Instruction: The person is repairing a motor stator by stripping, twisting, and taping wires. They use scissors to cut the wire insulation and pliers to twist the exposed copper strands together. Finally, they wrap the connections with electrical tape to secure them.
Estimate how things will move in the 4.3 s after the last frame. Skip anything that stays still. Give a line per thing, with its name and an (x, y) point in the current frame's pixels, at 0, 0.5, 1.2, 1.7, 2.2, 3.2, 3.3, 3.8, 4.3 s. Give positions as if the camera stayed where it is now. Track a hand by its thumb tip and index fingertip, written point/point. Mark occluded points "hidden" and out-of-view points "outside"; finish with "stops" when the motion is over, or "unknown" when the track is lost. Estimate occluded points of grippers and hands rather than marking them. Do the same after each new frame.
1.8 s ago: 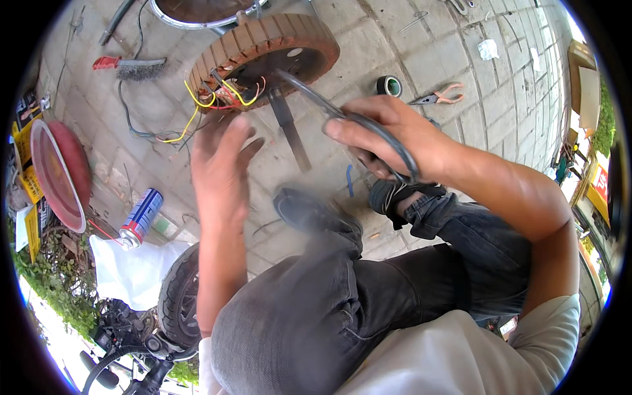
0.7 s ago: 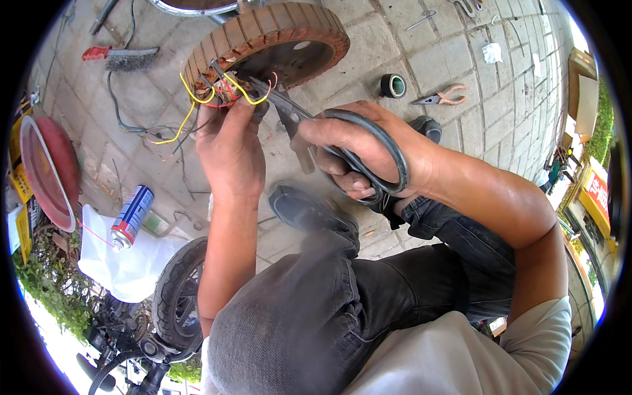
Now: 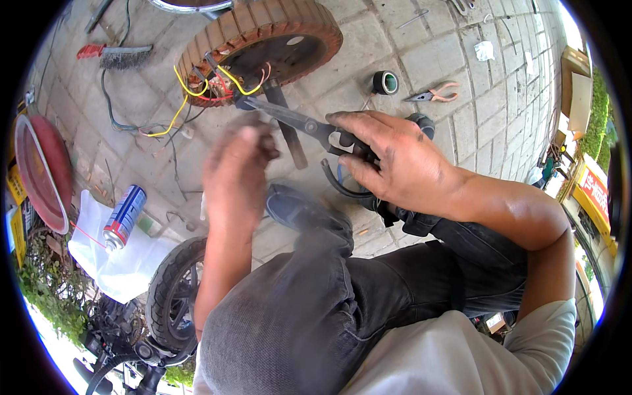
large black-handled scissors: (331, 138) (316, 142) (330, 129) (315, 133) (309, 147) (308, 130) (309, 129) (302, 130) (299, 134)
left hand: (244, 134)/(257, 117) (254, 127)/(267, 126) (240, 109)/(214, 100) (235, 92)/(223, 82) (235, 93)/(223, 81) (238, 97)/(226, 85) (237, 97)/(225, 83) stops
right hand: (352, 160)/(339, 120) (364, 219)/(347, 189) (317, 136)/(336, 161) (302, 131)/(314, 156) (292, 146)/(317, 176) (292, 121)/(298, 150) (297, 114)/(297, 146) (289, 114)/(292, 148) (280, 110)/(281, 155)

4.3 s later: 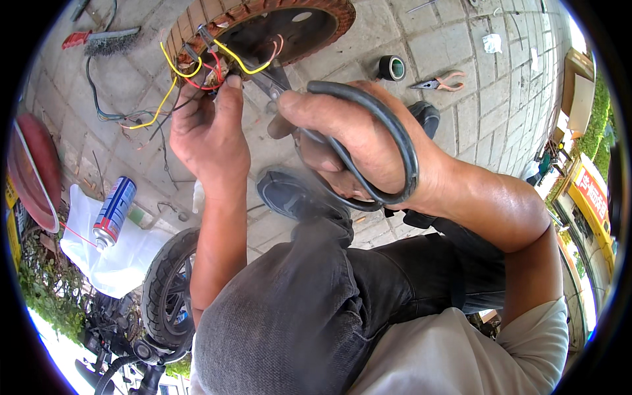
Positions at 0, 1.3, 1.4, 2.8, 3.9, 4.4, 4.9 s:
large black-handled scissors: (308, 123) (331, 114) (334, 107) (337, 97) (315, 122) (307, 122) (298, 116)
left hand: (232, 83)/(216, 67) (225, 80)/(211, 65) (228, 84)/(211, 66) (229, 81)/(214, 68) (217, 89)/(202, 75) stops
right hand: (288, 95)/(286, 145) (305, 98)/(311, 137) (306, 91)/(309, 132) (306, 77)/(308, 117) (294, 101)/(299, 151) (283, 98)/(285, 142) (265, 121)/(285, 148)

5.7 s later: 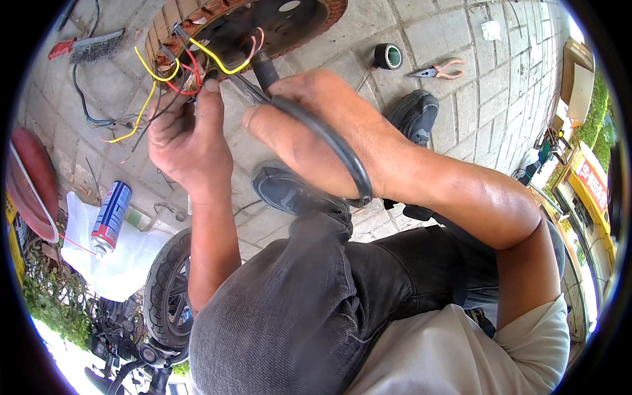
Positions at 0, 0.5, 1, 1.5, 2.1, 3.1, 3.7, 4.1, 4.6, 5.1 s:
large black-handled scissors: (280, 107) (281, 106) (279, 110) (304, 103) (299, 97) (303, 85) (289, 72) (292, 63) (295, 79) (306, 96)
rusty motor stator with wires: (246, 23) (246, 23) (247, 22) (245, 24) (245, 22) (242, 22) (238, 25) (232, 23) (241, 24) (248, 23)
left hand: (211, 83)/(194, 78) (209, 84)/(193, 78) (205, 85)/(194, 76) (178, 103)/(179, 76) (177, 78)/(203, 51) (182, 85)/(202, 64) (187, 90)/(193, 67) (185, 79)/(192, 58) (209, 79)/(200, 58) (208, 82)/(209, 62)
right hand: (261, 125)/(285, 136) (254, 113)/(270, 135) (247, 91)/(258, 136) (280, 118)/(306, 137) (285, 118)/(308, 124) (300, 110)/(329, 103) (286, 105)/(313, 97) (285, 80)/(295, 109) (279, 110)/(309, 109) (294, 113)/(315, 109)

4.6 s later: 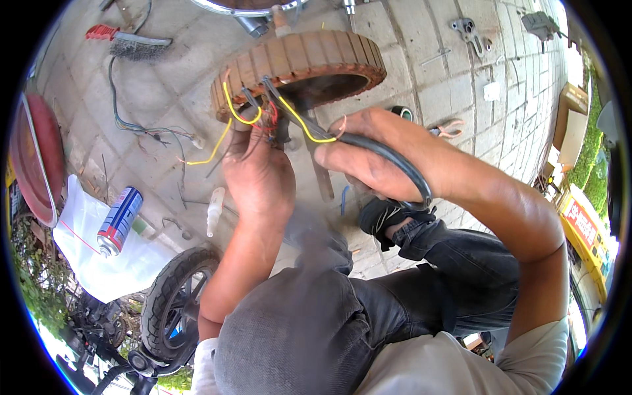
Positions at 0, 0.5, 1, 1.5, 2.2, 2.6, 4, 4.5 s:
large black-handled scissors: (341, 138) (344, 152) (342, 139) (344, 137) (342, 135) (338, 137) (342, 135) (369, 131)
left hand: (263, 118)/(255, 96) (259, 120)/(260, 100) (272, 117)/(270, 98) (272, 112)/(272, 96) (283, 108)/(282, 92) (280, 107)/(279, 93) (272, 112)/(274, 96) (148, 189)/(140, 179)
right hand: (327, 163)/(346, 164) (334, 165)/(348, 163) (327, 157)/(350, 165) (333, 150)/(354, 163) (331, 147)/(348, 158) (323, 148)/(343, 161) (329, 150)/(354, 163) (366, 144)/(373, 121)

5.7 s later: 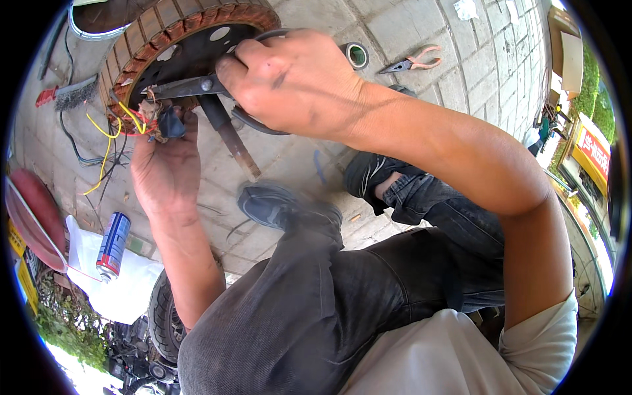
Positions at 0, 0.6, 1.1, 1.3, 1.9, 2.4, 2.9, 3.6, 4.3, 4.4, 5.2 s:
large black-handled scissors: (222, 85) (254, 68) (268, 52) (270, 52) (265, 45) (264, 45) (263, 44) (261, 48) (394, 123) (401, 120) (250, 96)
rusty motor stator with wires: (188, 57) (200, 46) (199, 44) (199, 44) (201, 43) (200, 43) (202, 42) (203, 42) (201, 48) (201, 47) (194, 54)
left hand: (145, 123)/(152, 100) (167, 100)/(170, 82) (172, 88)/(179, 70) (172, 87)/(179, 68) (171, 87)/(178, 68) (170, 87)/(177, 67) (173, 87)/(180, 68) (170, 86)/(177, 67) (168, 103)/(179, 80) (169, 106)/(178, 82) (168, 99)/(154, 90)
right hand: (256, 88)/(254, 73) (278, 69)/(265, 56) (286, 63)/(249, 32) (288, 55)/(251, 32) (285, 41)/(262, 31) (282, 38)/(269, 31) (281, 37)/(267, 31) (281, 39)/(264, 34) (380, 132)/(399, 120) (391, 136)/(410, 123) (261, 123)/(282, 113)

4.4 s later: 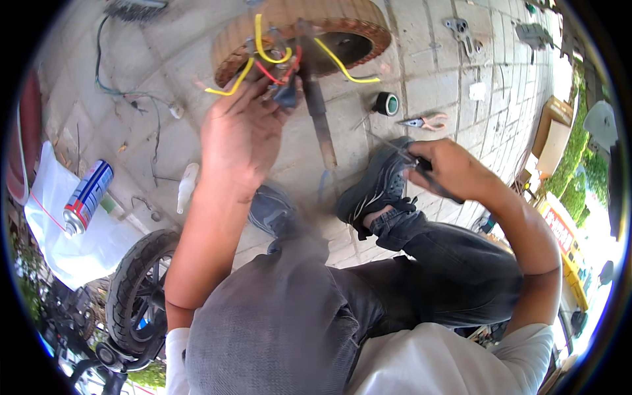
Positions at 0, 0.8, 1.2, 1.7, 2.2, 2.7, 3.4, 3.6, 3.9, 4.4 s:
large black-handled scissors: (417, 165) (335, 105) (324, 103) (316, 137) (343, 129) (356, 121) (353, 96) (359, 99) (354, 107) (353, 125)
rusty motor stator with wires: (301, 41) (312, 46) (306, 46) (321, 43) (315, 44) (310, 35) (270, 15) (273, 8) (290, 14) (315, 42)
left hand: (258, 74)/(269, 58) (251, 67)/(240, 51) (234, 70)/(230, 53) (253, 65)/(252, 49) (252, 66)/(251, 51) (242, 77)/(239, 62) (215, 80)/(223, 67) (231, 83)/(230, 63) (245, 79)/(237, 55) (249, 71)/(242, 57)
right hand: (408, 174)/(421, 169) (341, 130)/(345, 129) (335, 124)/(341, 117) (305, 147)/(305, 187) (319, 111)/(312, 150) (332, 78)/(316, 117) (330, 64)/(320, 95) (336, 69)/(329, 101) (336, 79)/(334, 108) (338, 103)/(340, 145)

